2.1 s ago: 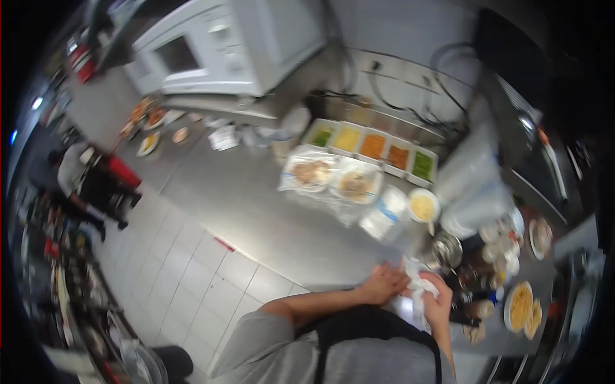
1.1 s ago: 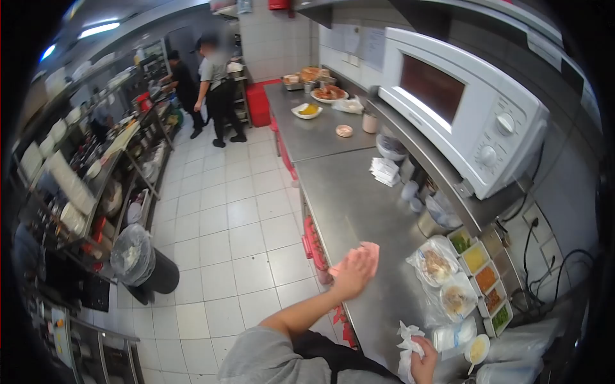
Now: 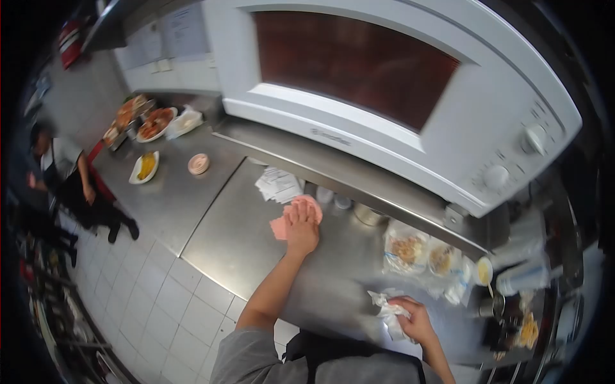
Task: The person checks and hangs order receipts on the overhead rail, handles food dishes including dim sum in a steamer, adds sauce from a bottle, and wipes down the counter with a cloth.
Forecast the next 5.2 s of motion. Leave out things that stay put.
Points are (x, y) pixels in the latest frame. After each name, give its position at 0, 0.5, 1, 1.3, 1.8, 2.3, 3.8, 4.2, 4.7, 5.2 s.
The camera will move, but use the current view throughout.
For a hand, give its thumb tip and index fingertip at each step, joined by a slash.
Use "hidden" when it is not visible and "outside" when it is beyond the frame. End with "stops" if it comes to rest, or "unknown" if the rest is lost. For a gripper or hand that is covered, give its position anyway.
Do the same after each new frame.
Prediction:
pink cleaning cloth: (295, 217) (341, 286) (351, 295) (458, 331) (460, 332) (462, 331) (457, 338) (462, 339) (476, 342) (526, 361)
crumpled white paper: (390, 311) (401, 322) (443, 371) (425, 373) hidden hidden hidden hidden hidden hidden
left hand: (315, 225)/(312, 208) (341, 297)/(345, 280) (349, 301)/(349, 286) (449, 343)/(458, 328) (451, 345)/(459, 331) (451, 346)/(460, 333) (449, 347)/(456, 335) (453, 348)/(460, 337) (468, 342)/(473, 331) unknown
right hand: (401, 316)/(393, 303) (408, 330)/(401, 315) (449, 366)/(445, 365) (427, 373)/(427, 370) (435, 351)/(428, 347) (423, 359)/(421, 357) (504, 360)/(503, 362) (523, 342)/(514, 343) (530, 335)/(525, 330) (526, 340)/(517, 340)

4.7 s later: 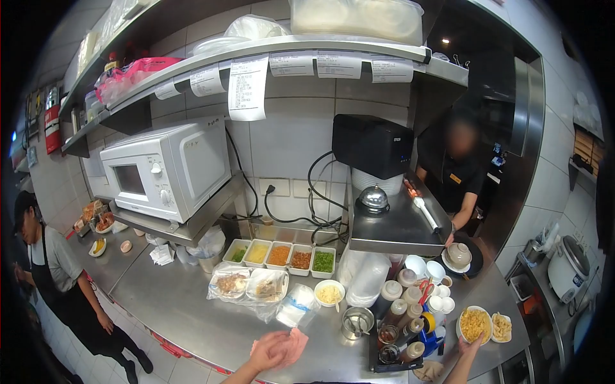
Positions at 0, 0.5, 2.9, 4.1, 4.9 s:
pink cleaning cloth: (283, 348) (288, 348) (280, 349) (265, 346) (265, 346)
white bowl of yellow noodles: (474, 325) (452, 240) stops
left hand: (285, 352)/(289, 341) (318, 102)/(316, 100) (188, 290)/(182, 280) (309, 373)/(310, 361) (313, 374)/(312, 362)
right hand: (486, 331)/(478, 330) (482, 339)/(475, 345) (283, 349)/(288, 346) (505, 346)/(501, 346) (499, 331)/(496, 330)

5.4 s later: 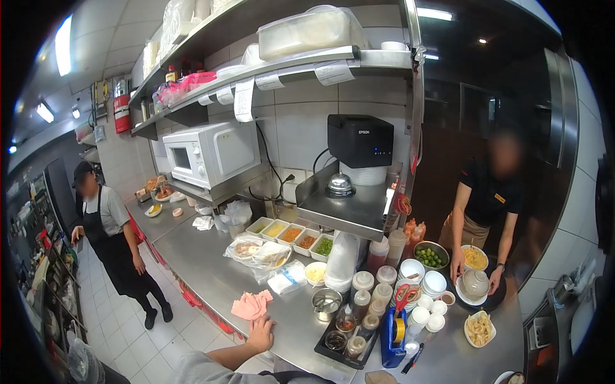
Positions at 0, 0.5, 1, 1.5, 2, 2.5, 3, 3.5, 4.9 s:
bamboo steamer of dim sum on a white plate: (512, 379) (512, 379) (390, 378) (257, 314) (250, 298) (255, 292) (241, 290) (240, 292) (259, 288)
sauce squeeze bottle: (360, 304) (360, 304) (360, 304) (360, 304) (352, 301) (291, 288) (292, 282) (278, 274) (359, 305)
left hand: (271, 335)/(274, 323) (270, 334)/(273, 322) (314, 344)/(327, 338) (245, 295)/(261, 301) (232, 290)/(241, 286) (234, 286)/(249, 285) (221, 284)/(237, 284) (220, 285)/(236, 285) (238, 278)/(254, 278)
right hand: (482, 375)/(483, 373) outside outside (318, 322)/(326, 318) (341, 297)/(358, 290) (279, 295)/(266, 278) (279, 289)/(266, 272) (262, 280)/(252, 266) (346, 303)/(363, 292)

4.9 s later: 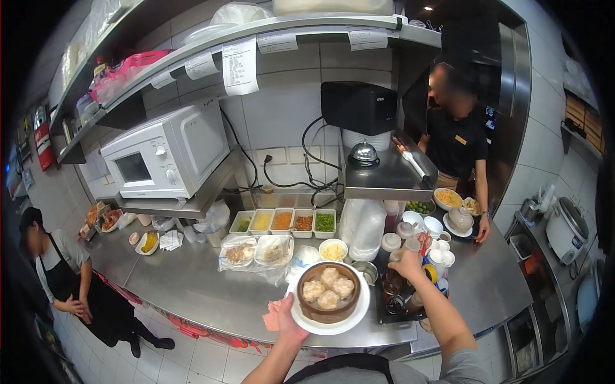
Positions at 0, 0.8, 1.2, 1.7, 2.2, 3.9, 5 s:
bamboo steamer of dim sum on a white plate: (329, 292) (487, 294) (495, 298) (488, 271) stops
small wooden tongs: hidden hidden hidden hidden hidden (219, 339) (216, 353)
left hand: (291, 293)/(304, 284) (439, 277)/(446, 282) (348, 335)/(354, 346) outside outside (225, 344)/(228, 340) (222, 365)/(216, 360)
right hand: (390, 268)/(399, 252) (502, 299)/(494, 291) (500, 307)/(499, 304) (491, 282)/(497, 284) (428, 232)/(432, 232) (363, 260)/(357, 255) (380, 278)/(379, 275)

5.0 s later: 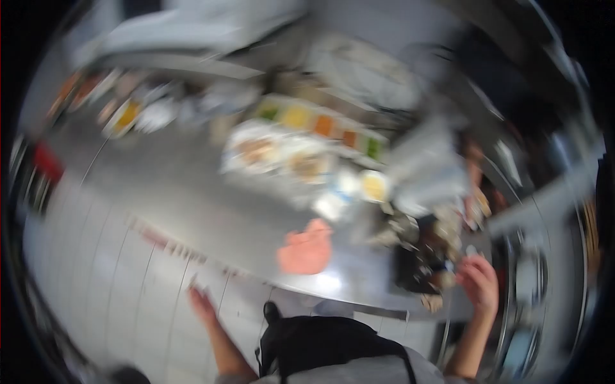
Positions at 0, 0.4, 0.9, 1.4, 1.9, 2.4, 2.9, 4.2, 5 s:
pink cleaning cloth: (306, 249) (306, 249) (306, 249) (306, 249) (306, 249) (306, 249) (306, 249) (350, 256) (352, 256)
small wooden tongs: (195, 285) (488, 296) (485, 283) (484, 280) (494, 268) (494, 268) (494, 268) hidden hidden
left hand: (196, 294)/(189, 286) (400, 300)/(416, 275) (460, 251)/(462, 240) (453, 244)/(453, 235) (456, 248)/(456, 241) (455, 274)/(455, 264) (299, 350)/(304, 334) (429, 96)/(411, 127) unknown
right hand: (469, 269)/(466, 263) (443, 308)/(438, 276) (486, 284)/(484, 288) (483, 286)/(480, 286) (476, 278)/(476, 279) (473, 290)/(470, 287) (462, 285)/(455, 276) (348, 266)/(355, 261) (352, 266)/(358, 263)

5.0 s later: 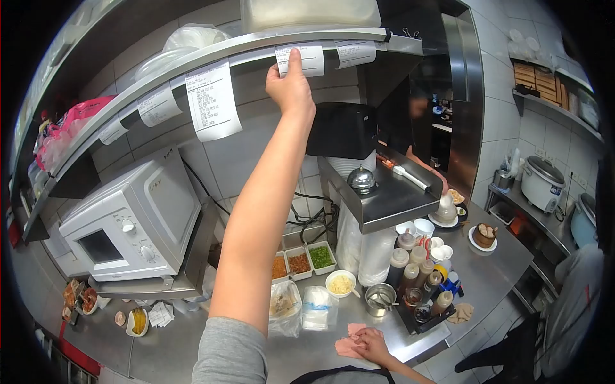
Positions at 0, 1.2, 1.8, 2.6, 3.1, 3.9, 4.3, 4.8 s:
long order receipt: (212, 101) (212, 101) (212, 101) (212, 101) (290, 82) (314, 72) stops
short order receipt: (300, 60) (160, 314) stops
short order receipt: (159, 106) (159, 106) (159, 106) (159, 106) (159, 106) (159, 106) (157, 107) (259, 158)
left hand: (293, 49)/(287, 57) (170, 314)/(163, 308) (167, 315)/(154, 314) (170, 91)/(195, 103) (283, 54)/(286, 63) (228, 100)/(229, 106) (142, 109)/(155, 106) (246, 172)/(241, 157)
right hand: (354, 349)/(358, 344) (342, 346)/(349, 338) (346, 347)/(353, 338) (311, 68)/(291, 48) (360, 66)/(344, 47) (267, 318)/(215, 294) outside/(193, 358) (304, 228)/(297, 127)

